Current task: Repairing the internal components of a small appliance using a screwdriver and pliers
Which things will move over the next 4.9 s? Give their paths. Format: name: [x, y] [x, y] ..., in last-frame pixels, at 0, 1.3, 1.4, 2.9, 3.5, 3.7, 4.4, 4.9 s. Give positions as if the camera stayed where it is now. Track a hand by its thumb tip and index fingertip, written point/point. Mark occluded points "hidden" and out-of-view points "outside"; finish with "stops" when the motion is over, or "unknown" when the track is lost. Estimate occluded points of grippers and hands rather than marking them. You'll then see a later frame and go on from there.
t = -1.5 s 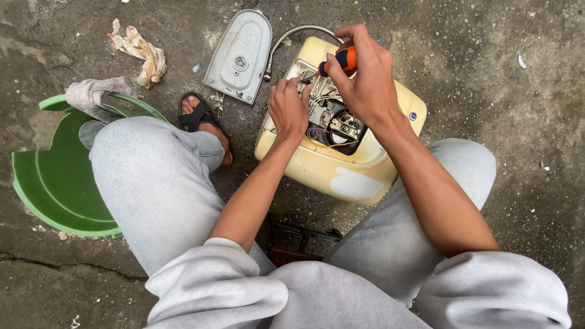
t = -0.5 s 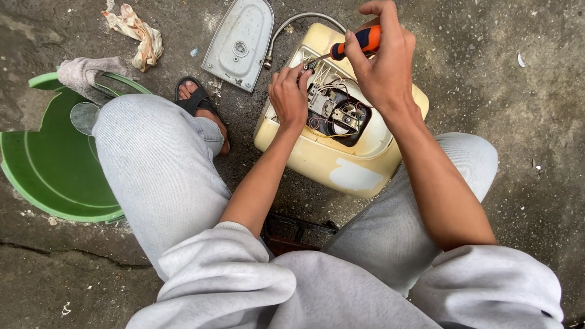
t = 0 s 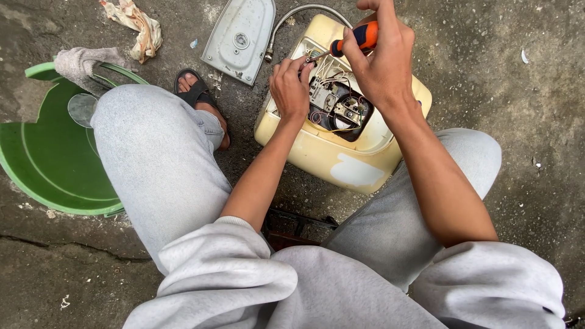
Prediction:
orange and black screwdriver: [340, 47] [327, 32] [325, 30] [331, 22] stops
right hand: [348, 32]/[362, 3] [294, 18]/[336, 12] [296, 15]/[335, 10] [333, 30]/outside [321, 21]/[342, 6] unknown

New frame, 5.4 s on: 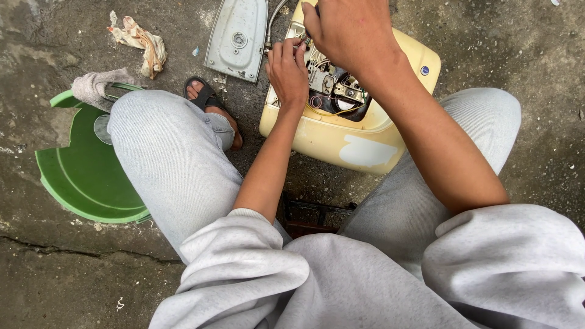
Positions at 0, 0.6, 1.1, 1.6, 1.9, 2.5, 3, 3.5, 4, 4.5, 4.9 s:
orange and black screwdriver: [313, 14] [312, 17] [306, 26] [310, 25] [308, 22] [315, 15] [312, 22] [311, 27] [312, 26] [312, 19] [315, 25]
left hand: [302, 47]/[300, 42] [303, 49]/[300, 44] [304, 52]/[300, 44] [297, 58]/[293, 43] [298, 56]/[296, 46] [300, 52]/[297, 47] [299, 57]/[296, 50] stops
right hand: [312, 8]/[324, 12] [313, 20]/[324, 14] [302, 34]/outside [290, 34]/outside [309, 29]/outside [302, 7]/outside [311, 23]/outside [308, 31]/outside [299, 27]/outside [308, 13]/outside [307, 21]/[318, 2]

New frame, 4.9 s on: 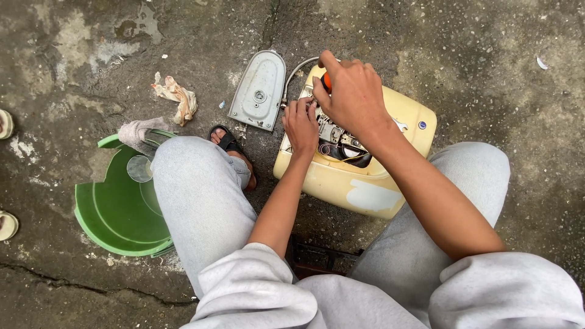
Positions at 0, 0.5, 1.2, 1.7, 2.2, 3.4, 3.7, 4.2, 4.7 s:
right hand: [319, 80]/[329, 66] [318, 86]/[323, 44] [323, 87]/[323, 46] [306, 84]/[324, 52] [294, 85]/[314, 67] [318, 88]/[321, 54] [322, 81]/[326, 57] [327, 85]/[325, 55] [320, 83]/[326, 52]

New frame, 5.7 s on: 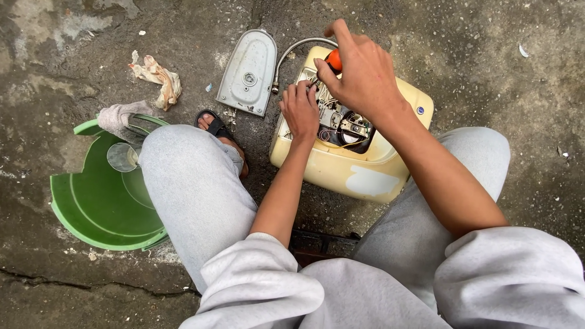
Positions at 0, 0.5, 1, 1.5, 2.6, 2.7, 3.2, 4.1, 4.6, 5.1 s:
orange and black screwdriver: [333, 63] [333, 61] [329, 64] [328, 68] [321, 61] [321, 62] [322, 63] [314, 60] [318, 69] [316, 77]
right hand: [324, 58]/[334, 33] [328, 58]/[336, 42] [330, 67]/[331, 30] [330, 75]/[326, 31] [315, 69]/[320, 41] [308, 67]/[322, 46] [307, 64]/[324, 57] [305, 64]/[320, 41] [314, 76]/[310, 16] [306, 79]/[305, 27]

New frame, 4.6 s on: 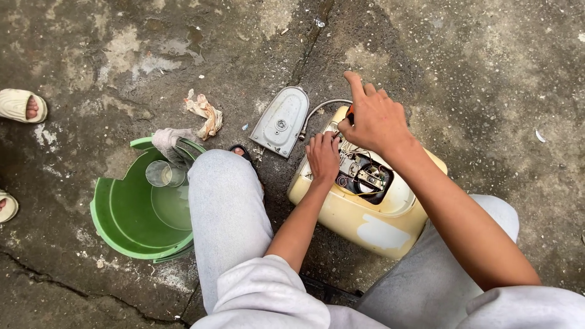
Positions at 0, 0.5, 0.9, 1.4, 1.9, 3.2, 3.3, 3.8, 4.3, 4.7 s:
right hand: [347, 120]/[349, 74] [339, 121]/[343, 81] [343, 124]/[343, 90] [341, 123]/[344, 94] [336, 123]/[348, 92] [343, 118]/[350, 85] [340, 110]/[355, 90] [341, 107]/[354, 85] [361, 115]/[347, 83] [353, 108]/[350, 81]

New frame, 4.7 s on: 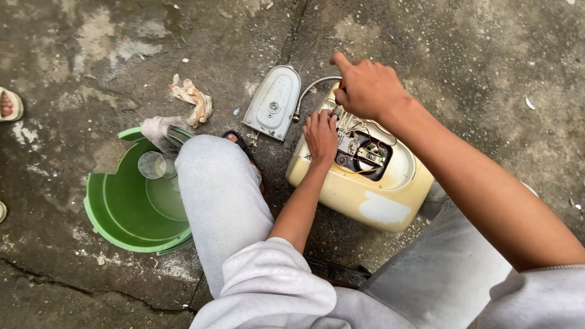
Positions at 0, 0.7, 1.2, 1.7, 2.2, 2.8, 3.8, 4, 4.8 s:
orange and black screwdriver: [339, 99] [343, 90] [345, 104] [344, 102] [342, 101] [344, 102] [364, 96] [370, 96] [409, 121]
left hand: [335, 116]/[330, 115] [333, 119]/[327, 117] [335, 121]/[329, 118] [335, 119]/[329, 116] [334, 119]/[331, 118] [332, 118]/[329, 119] [335, 120]/[336, 117] [341, 118]/[340, 118] [356, 140]/[355, 138]
right hand: [343, 88]/[338, 60] [332, 90]/[346, 71] [334, 81]/[355, 53] [346, 92]/[345, 62] [348, 101]/[337, 68] [338, 101]/[343, 91] [371, 85]/[387, 71] [377, 84]/[395, 80] [418, 112]/[419, 110]

